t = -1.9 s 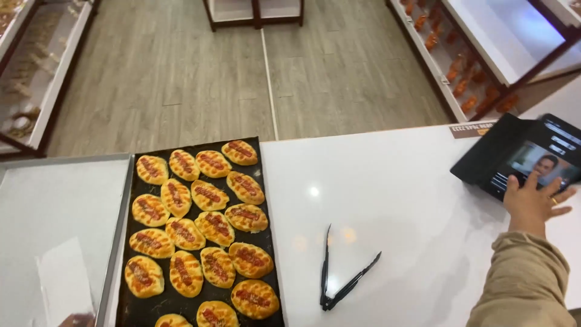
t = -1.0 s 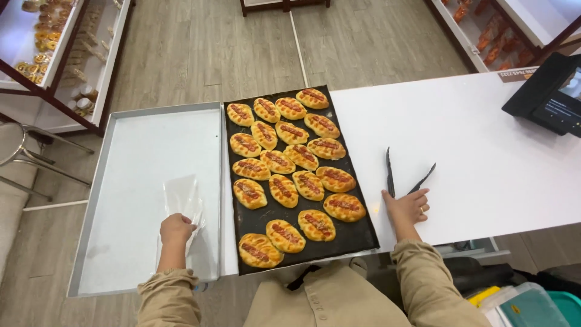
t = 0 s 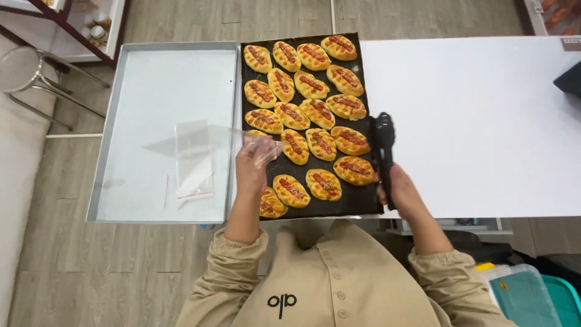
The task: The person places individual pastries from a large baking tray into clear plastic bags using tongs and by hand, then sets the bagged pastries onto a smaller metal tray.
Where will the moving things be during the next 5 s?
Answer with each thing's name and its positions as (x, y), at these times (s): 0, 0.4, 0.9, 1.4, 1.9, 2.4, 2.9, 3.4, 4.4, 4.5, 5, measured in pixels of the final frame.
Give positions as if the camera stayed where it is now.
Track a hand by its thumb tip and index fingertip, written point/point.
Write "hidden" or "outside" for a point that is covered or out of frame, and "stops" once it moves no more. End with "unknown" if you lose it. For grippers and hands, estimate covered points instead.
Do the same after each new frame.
black plastic tongs: (384, 156) (359, 184) (354, 185) (347, 185) (347, 180) (333, 182) (361, 203) (351, 207) (344, 199) (349, 199) (360, 196)
clear plastic bag: (218, 145) (279, 127) (301, 133) (306, 138) (328, 159) (319, 168) (253, 154) (247, 168) (280, 143) (279, 141) (276, 144)
oval sausage pastry: (323, 184) (323, 184) (323, 184) (323, 184) (323, 184) (323, 184) (323, 184) (323, 184) (316, 173) (321, 172) (332, 170)
left hand: (272, 142)/(268, 138) (302, 156)/(298, 149) (319, 161)/(319, 153) (321, 169)/(320, 160) (347, 200)/(342, 188) (304, 164)/(320, 156) (227, 151)/(238, 138) (218, 164)/(231, 151) (279, 146)/(297, 133) (275, 144)/(292, 131) (268, 146)/(283, 134)
right hand: (395, 164)/(379, 177) (371, 199)/(360, 191) (367, 207)/(360, 195) (365, 209)/(360, 197) (360, 198)/(353, 201) (348, 204)/(339, 197) (366, 214)/(369, 213) (358, 212)/(358, 226) (357, 210)/(345, 202) (361, 209)/(349, 202) (370, 206)/(362, 199)

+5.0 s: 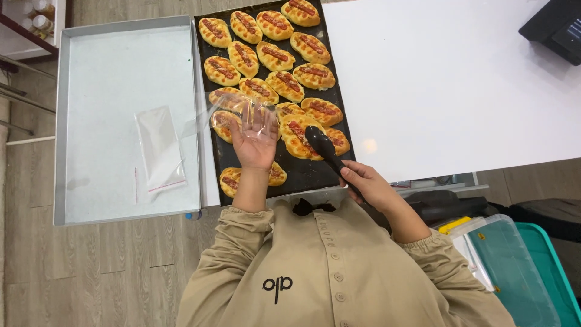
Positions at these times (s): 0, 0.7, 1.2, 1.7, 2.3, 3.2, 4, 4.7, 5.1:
black plastic tongs: (331, 159) (328, 155) (342, 149) (346, 149) (314, 152) (289, 145) (295, 137) (281, 138) (284, 147)
clear plastic bag: (241, 116) (249, 112) (256, 106) (281, 109) (266, 112) (258, 111) (265, 116) (261, 123) (243, 122)
oval sausage pastry: (302, 137) (297, 135) (309, 126) (312, 130) (285, 135) (266, 123) (266, 121) (258, 123) (237, 119)
left hand: (232, 119)/(248, 105) (257, 125)/(279, 105) (278, 119)/(291, 101) (290, 123)/(306, 106) (253, 117)/(274, 100) (245, 107)/(273, 102) (221, 116)/(258, 97) (245, 115)/(261, 107) (224, 114)/(237, 106)
right hand: (342, 167)/(334, 162) (342, 165)/(332, 159) (355, 158)/(343, 153) (362, 157)/(347, 153) (329, 164)/(317, 158) (297, 159)/(297, 153) (308, 156)/(301, 155) (294, 156)/(291, 151) (298, 160)/(299, 156)

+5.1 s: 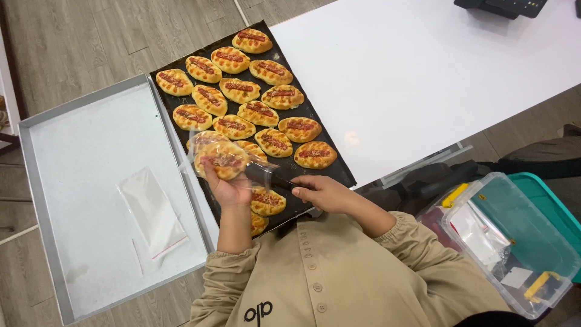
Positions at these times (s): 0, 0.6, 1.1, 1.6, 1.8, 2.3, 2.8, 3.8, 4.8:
black plastic tongs: (276, 178) (296, 168) (289, 149) (168, 136) (157, 115) (158, 84) (281, 130) (291, 155) (296, 162)
clear plastic bag: (227, 160) (206, 166) (216, 163) (241, 161) (254, 143) (131, 122) (105, 132) stops
clear plastic bag: hidden hidden hidden hidden hidden hidden (138, 231) (68, 221) (86, 215)
oval sausage pastry: (221, 160) (201, 166) (215, 162) (246, 165) (260, 147) (124, 124) (94, 125) stops
left hand: (208, 163)/(218, 150) (187, 165)/(197, 156) (194, 168)/(205, 160) (209, 190)/(252, 167) (222, 198)/(238, 194) (148, 252)/(130, 256) (110, 260)/(95, 256) (111, 221)/(107, 223) (109, 243)/(111, 241)
right hand: (294, 187)/(293, 181) (299, 184)/(312, 171) (292, 172)/(297, 169) (219, 154)/(207, 127) (208, 132)/(193, 108) (165, 107)/(158, 87) (278, 157)/(290, 141) (286, 171)/(280, 166) (296, 163)/(289, 165)

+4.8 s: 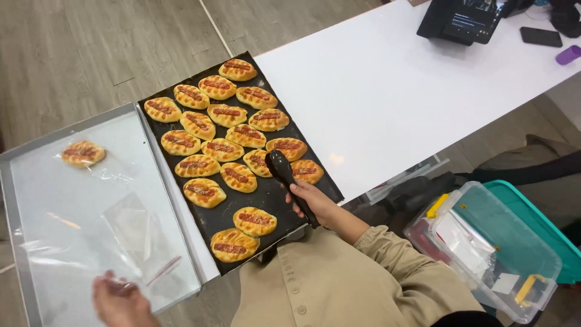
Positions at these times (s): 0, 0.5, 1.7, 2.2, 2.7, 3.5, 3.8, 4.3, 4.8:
black plastic tongs: (290, 184) (286, 182) (304, 197) (277, 194) (262, 204) (245, 166) (130, 179) (125, 250) (229, 187)
clear plastic bag: (77, 250) (251, 182) (233, 179) (248, 187) (232, 188) (110, 294) (83, 321) outside (113, 271)
left hand: (101, 278)/(103, 276) (235, 198)/(226, 195) (223, 173)/(226, 172) (257, 188)/(255, 183) (203, 219)/(224, 178) (62, 319)/(66, 300) outside outside (75, 290)/(84, 271)
right hand: (291, 185)/(283, 187) (276, 190)/(272, 192) (313, 203)/(296, 196) (287, 206)/(282, 196) (281, 215)/(276, 210) (257, 186)/(260, 171) (159, 206)/(150, 190) (149, 265)/(144, 257) (231, 204)/(215, 201)

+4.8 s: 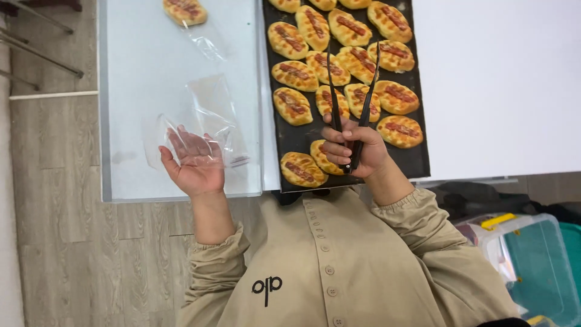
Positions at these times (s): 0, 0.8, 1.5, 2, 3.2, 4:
black plastic tongs: (350, 114) (348, 165) (383, 151) (361, 140) (330, 130) (356, 124)
clear plastic bag: (195, 145) (232, 123) (277, 105) (293, 95) (283, 87) (303, 80)
oval sausage pastry: (327, 157) (327, 157) (351, 132) (330, 125) (303, 114) (327, 105)
left hand: (162, 148)/(170, 133) (219, 113)/(227, 102) (252, 97)/(263, 89) (282, 87)/(291, 81) (292, 102)/(296, 88) (325, 109)/(322, 95)
right hand: (345, 133)/(326, 121) (361, 170)/(358, 174) (393, 153)/(376, 162) (380, 149)/(365, 144) (345, 144)/(339, 137) (371, 139)/(361, 133)

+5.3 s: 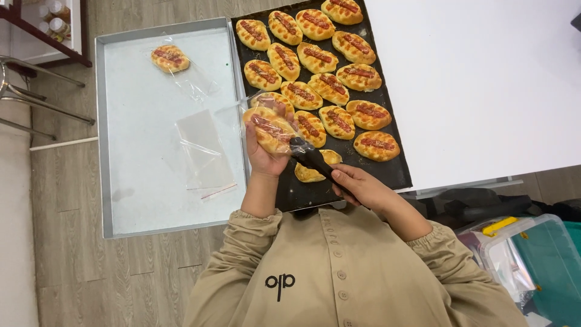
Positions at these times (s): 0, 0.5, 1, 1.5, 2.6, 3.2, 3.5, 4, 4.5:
black plastic tongs: (318, 163) (315, 160) (301, 117) (283, 99) (264, 111) (365, 144) (374, 150) (339, 132) (329, 139)
clear plastic bag: (265, 125) (265, 129) (281, 141) (313, 115) (173, 107) (173, 107) (168, 107) (120, 83) (149, 120)
oval sausage pastry: (271, 130) (270, 132) (288, 141) (311, 120) (160, 97) (160, 97) (158, 96) (129, 84) (145, 110)
left hand: (247, 122)/(271, 106) (254, 128)/(270, 112) (265, 132)/(287, 120) (246, 159)/(249, 178) (200, 175)/(194, 177) (184, 129)/(173, 136) (164, 125)/(164, 128) (91, 84)/(96, 92) (177, 155)/(162, 155)
right hand: (333, 170)/(323, 166) (332, 168)/(323, 167) (306, 147)/(313, 119) (313, 106)/(309, 77) (265, 145)/(269, 133) (349, 174)/(354, 163) (360, 177)/(368, 167) (328, 167)/(336, 157) (319, 165)/(330, 155)

